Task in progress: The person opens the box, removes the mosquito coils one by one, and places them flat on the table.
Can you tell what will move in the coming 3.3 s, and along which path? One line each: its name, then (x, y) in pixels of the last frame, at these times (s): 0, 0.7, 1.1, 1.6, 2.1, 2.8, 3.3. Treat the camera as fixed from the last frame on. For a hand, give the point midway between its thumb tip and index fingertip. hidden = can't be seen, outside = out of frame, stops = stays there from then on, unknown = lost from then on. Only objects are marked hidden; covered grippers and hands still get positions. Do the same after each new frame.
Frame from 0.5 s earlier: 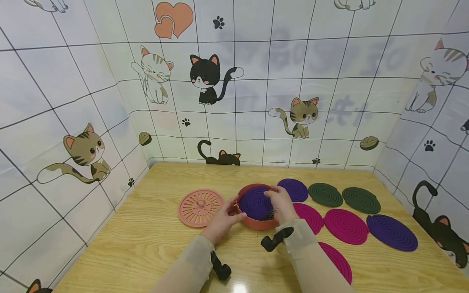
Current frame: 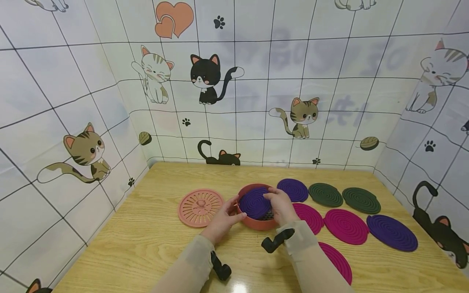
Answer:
purple mosquito coil: (257, 202) (257, 202) (257, 201) (257, 201) (258, 201) (260, 197) (271, 195)
right hand: (270, 192) (268, 192) (269, 193) (267, 193) (269, 193) (275, 190) (287, 190)

